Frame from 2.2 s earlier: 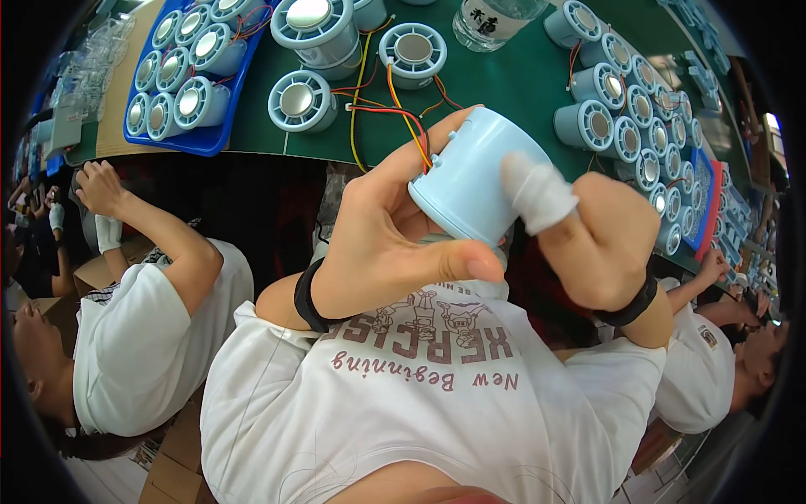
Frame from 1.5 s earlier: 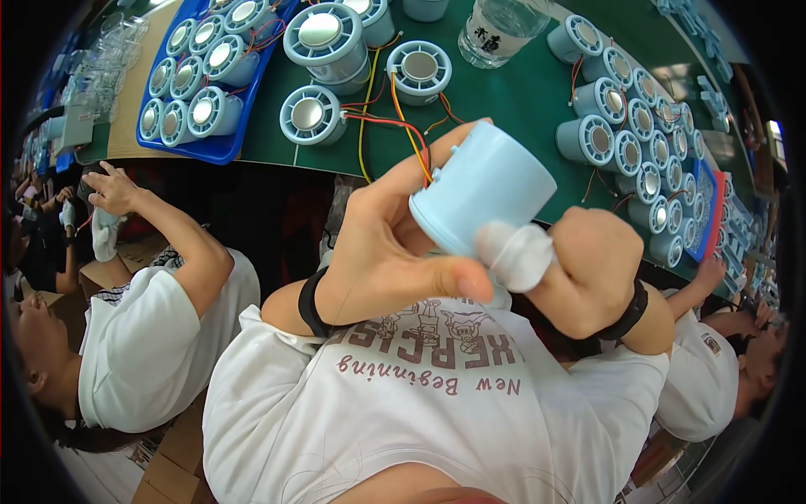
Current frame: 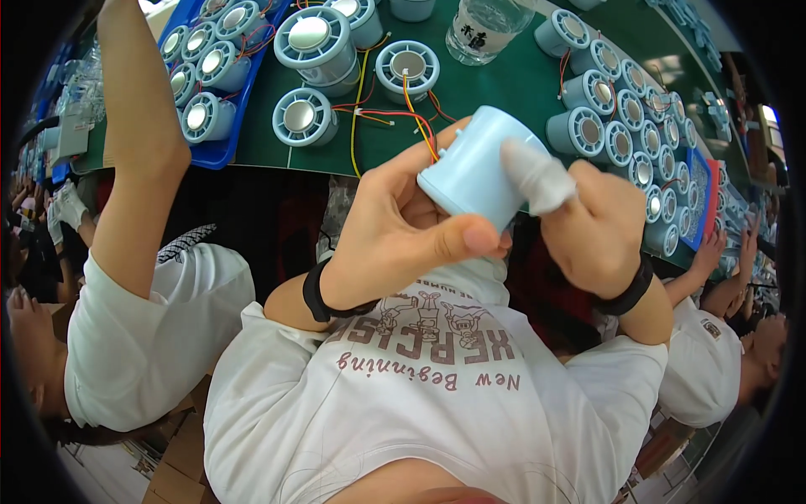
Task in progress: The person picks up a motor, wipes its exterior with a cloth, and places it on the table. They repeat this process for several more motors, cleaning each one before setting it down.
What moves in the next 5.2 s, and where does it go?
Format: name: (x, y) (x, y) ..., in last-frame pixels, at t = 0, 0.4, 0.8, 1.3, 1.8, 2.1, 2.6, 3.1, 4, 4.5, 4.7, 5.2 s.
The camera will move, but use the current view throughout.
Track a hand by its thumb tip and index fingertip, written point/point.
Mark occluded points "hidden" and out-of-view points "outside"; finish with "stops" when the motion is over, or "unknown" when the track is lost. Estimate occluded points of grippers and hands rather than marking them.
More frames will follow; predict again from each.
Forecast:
light blue motor: (481, 170) (489, 175) (476, 163) (481, 178) (472, 173) (488, 183) (487, 166) (482, 144) (479, 145) (210, 26) outside outside
white wiping cloth: (538, 176) (515, 221) (534, 174) (505, 234) (607, 152) (526, 218) (620, 114) (632, 140) (648, 101) (741, 79) (697, 69) hidden
left hand: (495, 236)/(486, 127) (497, 246)/(484, 125) (482, 226)/(477, 120) (478, 228)/(475, 117) (465, 262)/(470, 117) (498, 278)/(486, 137) (478, 228)/(488, 123) (408, 128)/(471, 112) (389, 104)/(507, 171) (234, 29)/(178, 22) outside outside
right hand: (512, 246)/(503, 223) (523, 214)/(512, 185) (532, 222)/(508, 206) (527, 213)/(509, 191) (586, 189)/(581, 144) (537, 230)/(524, 200) (604, 148)/(603, 116) (615, 170)/(614, 133) (626, 140)/(631, 114) unknown

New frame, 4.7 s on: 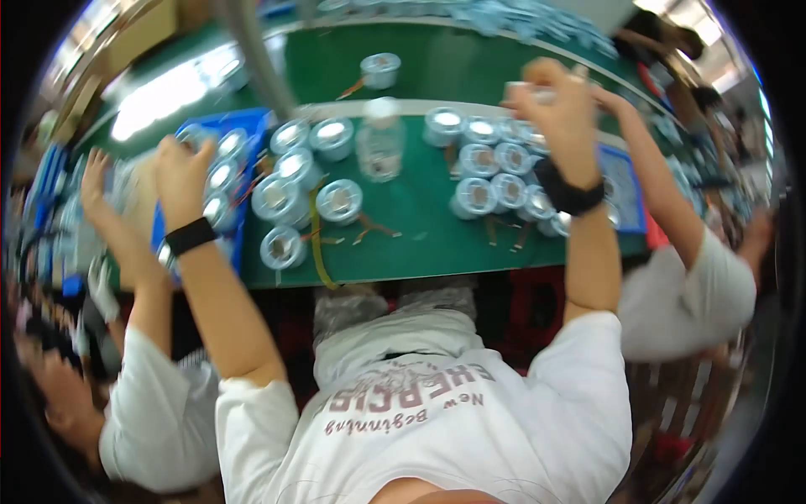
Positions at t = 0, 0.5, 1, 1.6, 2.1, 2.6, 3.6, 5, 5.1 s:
light blue motor: (379, 71) (379, 71) (379, 71) (418, 63) (447, 238) (410, 227) (448, 155) (435, 156) (435, 156)
left hand: (206, 141)/(183, 153) (211, 121)/(196, 120) (186, 132)/(161, 135) (370, 258)/(371, 219) (378, 215)/(432, 228) (412, 277)/(385, 209) (362, 224)/(341, 181) (379, 271)/(379, 233) (371, 255)/(383, 221)
right hand: (522, 83)/(524, 84) (529, 116)/(515, 103) (462, 69)/(467, 51) (418, 70)/(431, 52) (442, 285)/(430, 185) (463, 235)/(442, 190) (446, 170)/(451, 137) (410, 38)/(428, 40) (415, 42)/(428, 45)

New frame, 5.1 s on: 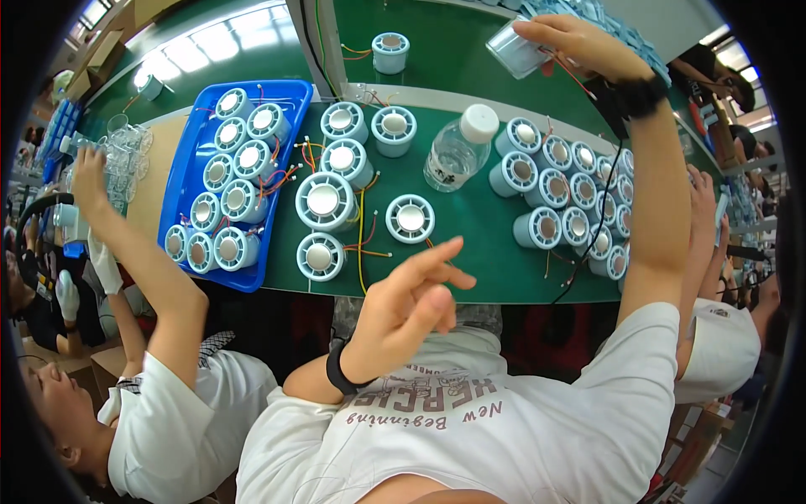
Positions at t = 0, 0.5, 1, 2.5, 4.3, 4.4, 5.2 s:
light blue motor: (520, 48) (528, 289) (512, 290) (516, 210) stops
light blue motor: (390, 53) hidden hidden (532, 65) (510, 251) stops
left hand: (448, 292)/(463, 248) (465, 265)/(510, 246) (496, 326)/(488, 241) (471, 293)/(482, 259) (477, 283)/(479, 229) (477, 281)/(481, 226) (466, 288)/(484, 271)
right hand: (528, 39)/(530, 43) (575, 309)/(524, 214) (536, 313)/(522, 229) (544, 91)/(518, 47) (490, 266)/(535, 231) (489, 263)/(536, 230) (477, 50)/(459, 20)

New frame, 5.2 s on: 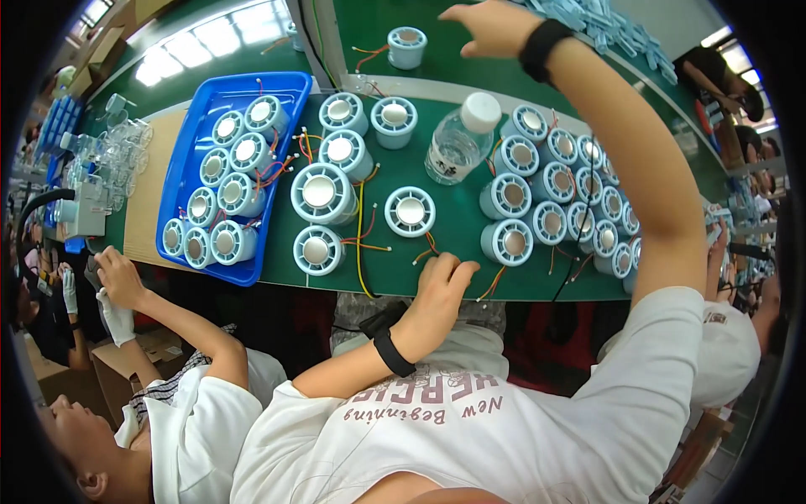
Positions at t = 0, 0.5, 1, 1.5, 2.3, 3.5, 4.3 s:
white wiping cloth: hidden hidden (601, 284) (584, 311) (555, 283) hidden (602, 218)
light blue motor: (405, 48) (451, 31) (542, 291) (525, 308) (540, 259) stops
light blue motor: hidden hidden hidden hidden hidden (464, 41) (530, 218)
left hand: (460, 285)/(477, 266) (458, 290)/(472, 269) (502, 302)/(516, 256) (504, 346)/(502, 266) (490, 283)/(469, 228) (464, 277)/(446, 293) (485, 311)/(490, 281)
right hand: (458, 43)/(439, 14) (470, 48)/(431, 11) (549, 333)/(536, 237) (579, 330)/(545, 248) (519, 277)/(554, 235) (495, 56)/(462, 23) (549, 261)/(535, 167)

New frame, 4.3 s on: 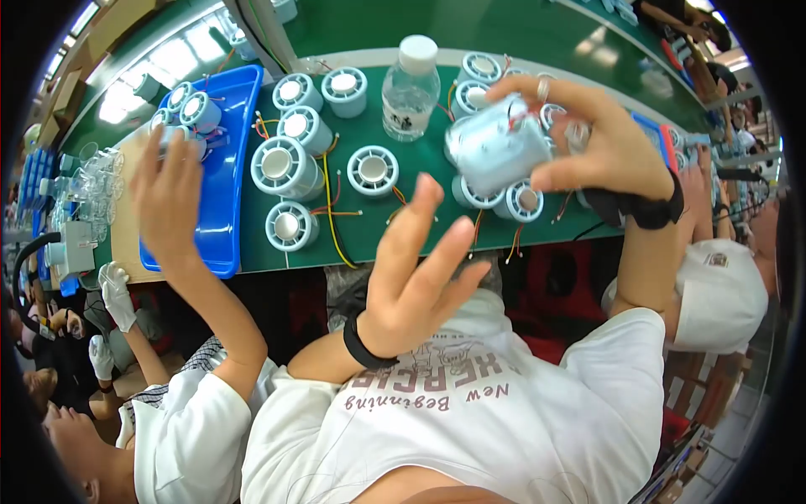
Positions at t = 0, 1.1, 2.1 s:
white wiping cloth: (576, 135) (553, 242) (577, 222)
light blue motor: (499, 145) (501, 249) (556, 195)
light blue motor: (373, 171) (373, 171) (395, 185)
left hand: (472, 257)/(467, 215) (457, 228)/(497, 251) (406, 200)/(378, 146)
right hand: (528, 188)/(495, 94) (525, 301)/(500, 190) (546, 211)/(576, 176)

